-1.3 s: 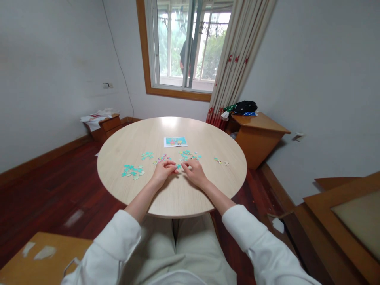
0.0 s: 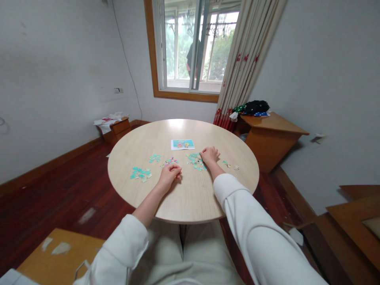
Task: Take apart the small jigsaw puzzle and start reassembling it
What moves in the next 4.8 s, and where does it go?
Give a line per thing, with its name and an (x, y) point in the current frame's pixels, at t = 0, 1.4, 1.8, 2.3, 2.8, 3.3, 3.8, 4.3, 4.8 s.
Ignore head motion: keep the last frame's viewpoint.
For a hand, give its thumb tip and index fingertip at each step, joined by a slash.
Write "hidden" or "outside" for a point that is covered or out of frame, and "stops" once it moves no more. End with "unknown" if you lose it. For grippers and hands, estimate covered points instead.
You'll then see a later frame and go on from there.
small puzzle piece: (237, 167) hidden hidden (232, 167) (229, 165) (234, 163) hidden hidden hidden
right hand: (201, 153)/(202, 154) (233, 165)/(227, 164) (228, 170)/(221, 169) (235, 169)/(234, 168) (228, 165)/(226, 165) (234, 161)/(233, 161) (227, 167)/(227, 169) (230, 166)/(228, 167) (231, 167)/(226, 162)

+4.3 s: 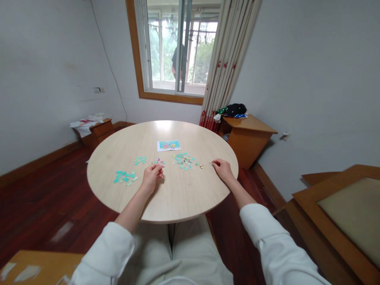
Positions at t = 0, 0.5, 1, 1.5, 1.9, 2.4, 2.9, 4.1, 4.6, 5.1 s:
left hand: (164, 166)/(161, 169) (163, 165)/(161, 168) (151, 164)/(149, 167) (149, 164)/(146, 168) (152, 164)/(150, 169) (153, 165)/(151, 169) (153, 165)/(152, 169) (143, 164)/(142, 167) (165, 167)/(160, 159) (173, 162)/(167, 157)
right hand: (213, 163)/(211, 164) (213, 164)/(209, 160) (200, 172)/(199, 164) (197, 174)/(198, 166) (187, 186)/(190, 172) (187, 169)/(190, 158) (209, 167)/(206, 161) (202, 164)/(197, 161) (191, 164)/(196, 155) (181, 161)/(184, 155)

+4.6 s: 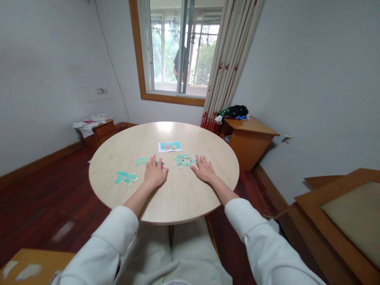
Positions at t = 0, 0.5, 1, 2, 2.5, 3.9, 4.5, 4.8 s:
pile of multicolored puzzle pieces: (185, 161) (181, 161) (177, 162) (188, 161) (188, 161) (187, 160) stops
bunch of pink puzzle pieces: (159, 165) (165, 164) (171, 166) hidden hidden hidden hidden hidden
bunch of teal puzzle pieces: (126, 178) (126, 178) (126, 178) (126, 178) (122, 178) (118, 176) stops
left hand: (166, 168)/(161, 160) (174, 164)/(168, 158) (166, 161)/(169, 155) (110, 173)/(115, 168) (135, 172)/(130, 166) (154, 160)/(143, 156) (180, 169)/(181, 162) (182, 171)/(182, 165)
right hand: (192, 166)/(197, 156) (181, 162)/(184, 156) (184, 160)/(185, 154) (171, 158)/(175, 152) (170, 161)/(169, 153) (171, 168)/(168, 160) (184, 171)/(182, 164) (185, 165)/(183, 164)

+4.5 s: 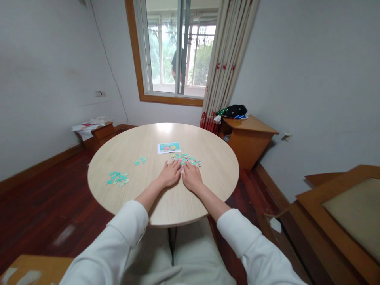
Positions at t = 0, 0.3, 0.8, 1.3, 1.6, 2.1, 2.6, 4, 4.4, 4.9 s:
left hand: (179, 170)/(181, 163) (181, 172)/(181, 166) (174, 171)/(176, 169) (169, 171)/(174, 171) (169, 172)/(174, 171) (168, 173)/(173, 171) (169, 172)/(171, 169) (162, 169)/(161, 169) (161, 169)/(162, 167) (152, 163)/(156, 162)
right hand: (184, 172)/(182, 165) (184, 166)/(182, 165) (185, 164)/(185, 165) (184, 166)/(183, 168) (185, 171)/(185, 174) (191, 169)/(186, 168) (187, 171)/(183, 171) (190, 170)/(185, 169) (194, 168)/(188, 164) (202, 166)/(197, 161)

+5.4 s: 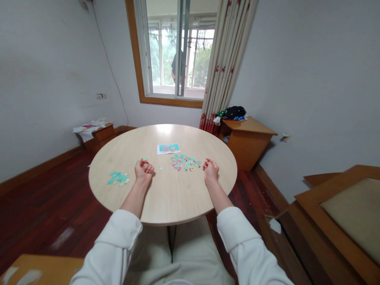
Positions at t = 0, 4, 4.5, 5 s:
left hand: (143, 157)/(146, 163) (152, 169)/(141, 164) (167, 167)/(169, 163) (171, 166)/(172, 160)

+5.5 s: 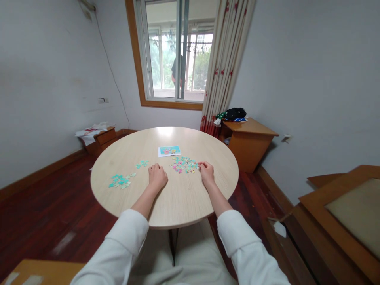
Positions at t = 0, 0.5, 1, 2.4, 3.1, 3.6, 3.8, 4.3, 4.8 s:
left hand: (163, 172)/(163, 172) (163, 172)/(166, 171) (157, 173)/(163, 172) (166, 174)/(166, 174) (169, 175)/(171, 175) (163, 170)/(164, 173) (168, 175)/(167, 177) (169, 179)/(167, 178) (167, 176)/(166, 176)
right hand: (201, 165)/(197, 164) (200, 166)/(196, 165) (180, 172)/(177, 169) (180, 174)/(176, 170) (178, 176)/(174, 170) (184, 171)/(181, 171) (179, 175)/(175, 171) (171, 172)/(172, 171) (175, 171)/(172, 170)

